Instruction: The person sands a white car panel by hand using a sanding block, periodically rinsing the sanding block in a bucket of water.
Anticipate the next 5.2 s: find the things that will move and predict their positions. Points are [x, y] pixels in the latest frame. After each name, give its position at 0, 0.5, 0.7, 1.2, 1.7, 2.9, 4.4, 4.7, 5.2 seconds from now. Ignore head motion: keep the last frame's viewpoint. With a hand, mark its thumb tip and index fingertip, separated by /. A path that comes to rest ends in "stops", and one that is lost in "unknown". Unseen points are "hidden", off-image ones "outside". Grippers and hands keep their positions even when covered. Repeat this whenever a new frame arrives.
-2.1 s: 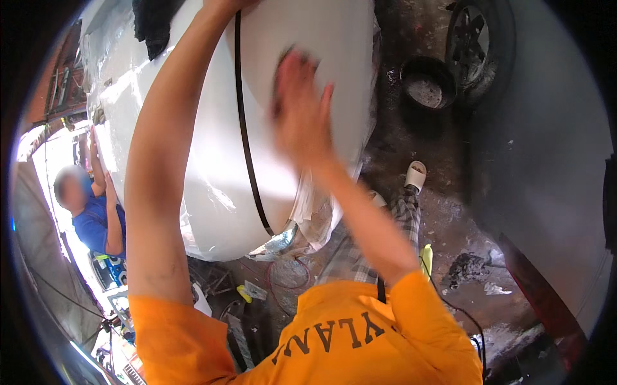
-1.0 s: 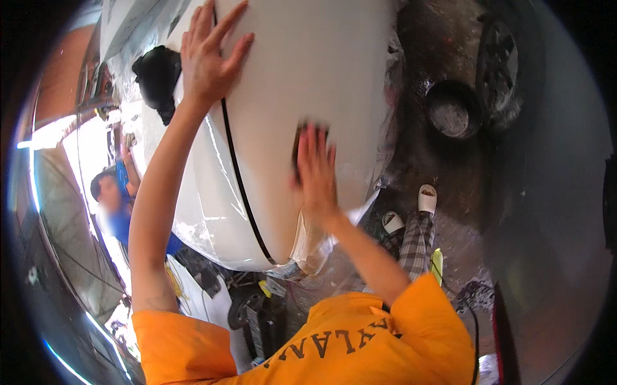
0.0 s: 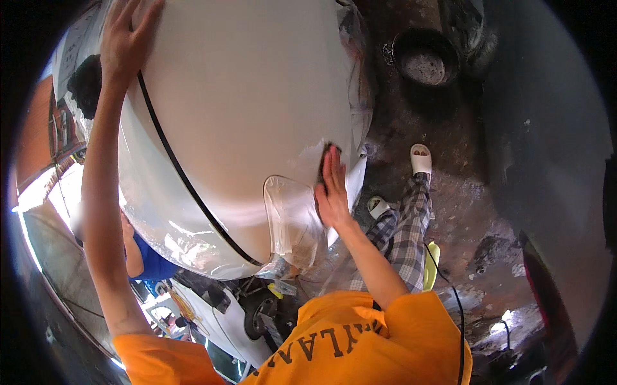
black sanding block: [328, 164] [331, 165] [332, 42] [244, 40] [232, 82] [304, 24] hidden [247, 7] [294, 66]
left hand: [159, 1]/outside [159, 6]/outside outside outside [154, 7]/outside [156, 6]/outside unknown
right hand: [312, 174]/[325, 141] [317, 184]/[333, 155] [313, 74]/[331, 38] [228, 81]/[234, 29] [217, 126]/[222, 72] [292, 49]/[311, 17] unknown

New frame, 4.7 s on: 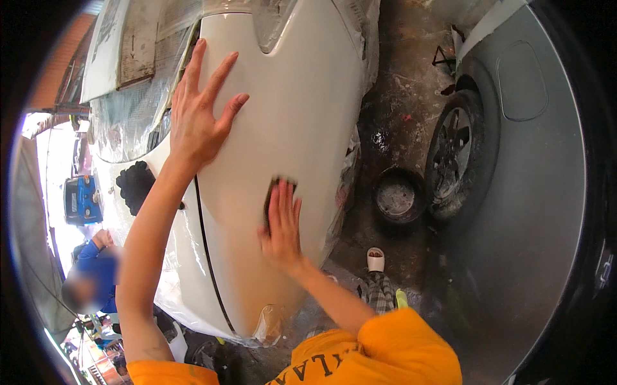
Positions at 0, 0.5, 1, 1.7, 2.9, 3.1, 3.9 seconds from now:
black sanding block: [279, 200] [295, 239] [269, 260] [349, 270] [390, 232] [389, 235] [433, 235]
black cloth: [136, 186] [136, 186] [136, 186] [136, 186] [230, 226] [213, 54] [410, 231]
left hand: [239, 96]/[232, 54] [236, 91]/[238, 53] [243, 89]/[232, 48] [207, 168]/[201, 135] [237, 204]/[222, 204] [230, 59]/[218, 40] [415, 240]/[410, 222]
right hand: [259, 196]/[279, 159] [280, 241]/[299, 214] [250, 263]/[263, 236] [340, 275]/[346, 261] [383, 232]/[385, 222] [385, 236]/[390, 228] [423, 235]/[426, 229]

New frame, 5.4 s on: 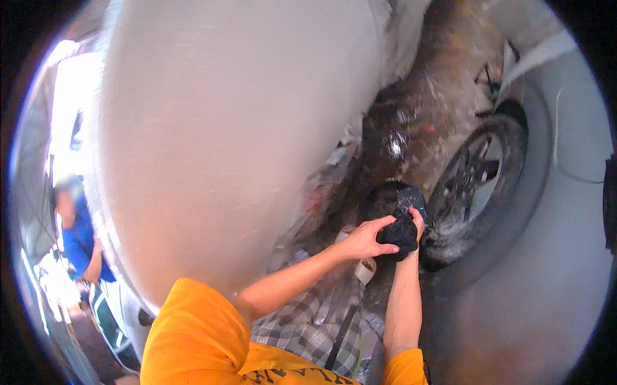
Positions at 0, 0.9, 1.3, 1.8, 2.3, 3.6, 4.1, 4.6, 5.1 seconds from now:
black sanding block: [413, 202] [332, 166] [362, 208] [322, 234] [239, 283] [393, 321] [393, 277] [212, 115] [219, 79]
black cloth: [397, 236] [106, 219] [96, 217] stops
left hand: [394, 251]/[400, 219] [113, 218]/[99, 202] [164, 252]/[131, 225] [215, 185]/[208, 147] unknown
right hand: [412, 207]/[410, 202] [334, 162]/[340, 154] [359, 207]/[366, 183] outside [228, 299]/[233, 247] [393, 326]/[402, 307] [409, 272]/[407, 261] [190, 135]/[224, 95] [198, 80]/[231, 41]

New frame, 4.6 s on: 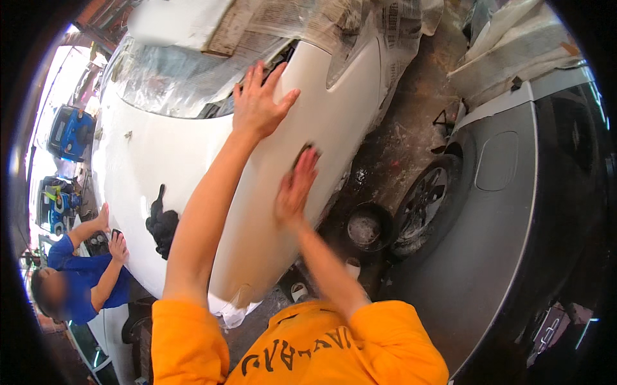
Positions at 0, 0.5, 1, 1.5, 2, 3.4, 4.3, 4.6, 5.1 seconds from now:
black sanding block: [305, 159] [311, 138] [313, 142] [320, 124] [346, 83] [385, 94] [377, 99] [380, 102] [371, 106]
left hand: [296, 92]/[281, 63] [284, 93]/[268, 65] [284, 92]/[269, 65] [286, 94]/[272, 66] [287, 94]/[274, 65] [292, 87]/[277, 59] [282, 90]/[268, 63] stops
right hand: [289, 168]/[311, 148] [298, 134]/[319, 115] [298, 134]/[321, 114] [307, 120]/[330, 100] [326, 90]/[347, 76] [372, 90]/[381, 90] [369, 78]/[368, 81] [363, 87]/[369, 87] [363, 103]/[370, 102]

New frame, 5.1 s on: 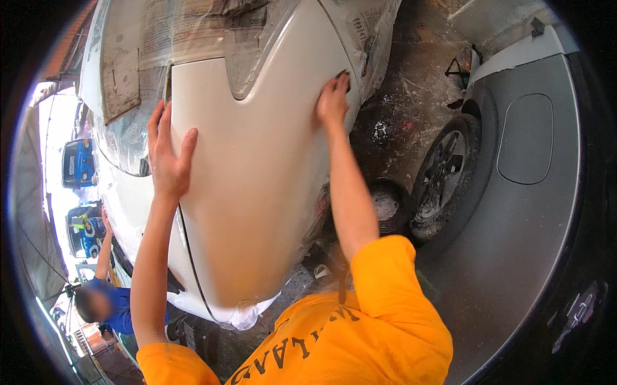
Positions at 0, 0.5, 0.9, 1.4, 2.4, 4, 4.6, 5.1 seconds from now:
black sanding block: [341, 81] [346, 71] [350, 69] [337, 80] [344, 73] [387, 169] [308, 147] [336, 84]
left hand: [191, 129]/[170, 102] [188, 131]/[167, 103] [189, 133]/[168, 105] [185, 135]/[164, 108] [184, 129]/[165, 106] [301, 128]/[319, 108] [210, 55]/[215, 22] [188, 54]/[192, 28]
right hand: [328, 81]/[341, 75] [316, 98]/[329, 86] [334, 83]/[347, 72] [327, 96]/[342, 81] [337, 86]/[348, 74] [386, 179]/[394, 162] [282, 162]/[305, 132] [300, 95]/[331, 77]

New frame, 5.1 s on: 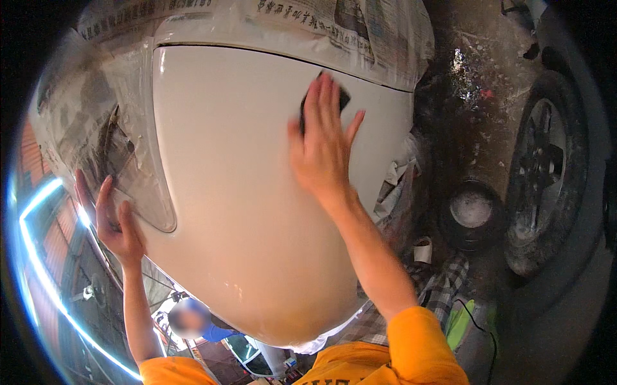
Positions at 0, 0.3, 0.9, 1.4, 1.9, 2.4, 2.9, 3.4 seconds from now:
black sanding block: [324, 104] [321, 101] [328, 92] [320, 128] [311, 213] [331, 99] [303, 94] [316, 164]
right hand: [277, 147]/[310, 99] [260, 136]/[301, 97] [282, 104]/[318, 71] [294, 165]/[315, 112] [289, 218]/[305, 173] [280, 112]/[316, 79] [284, 113]/[304, 77] [296, 180]/[312, 132]

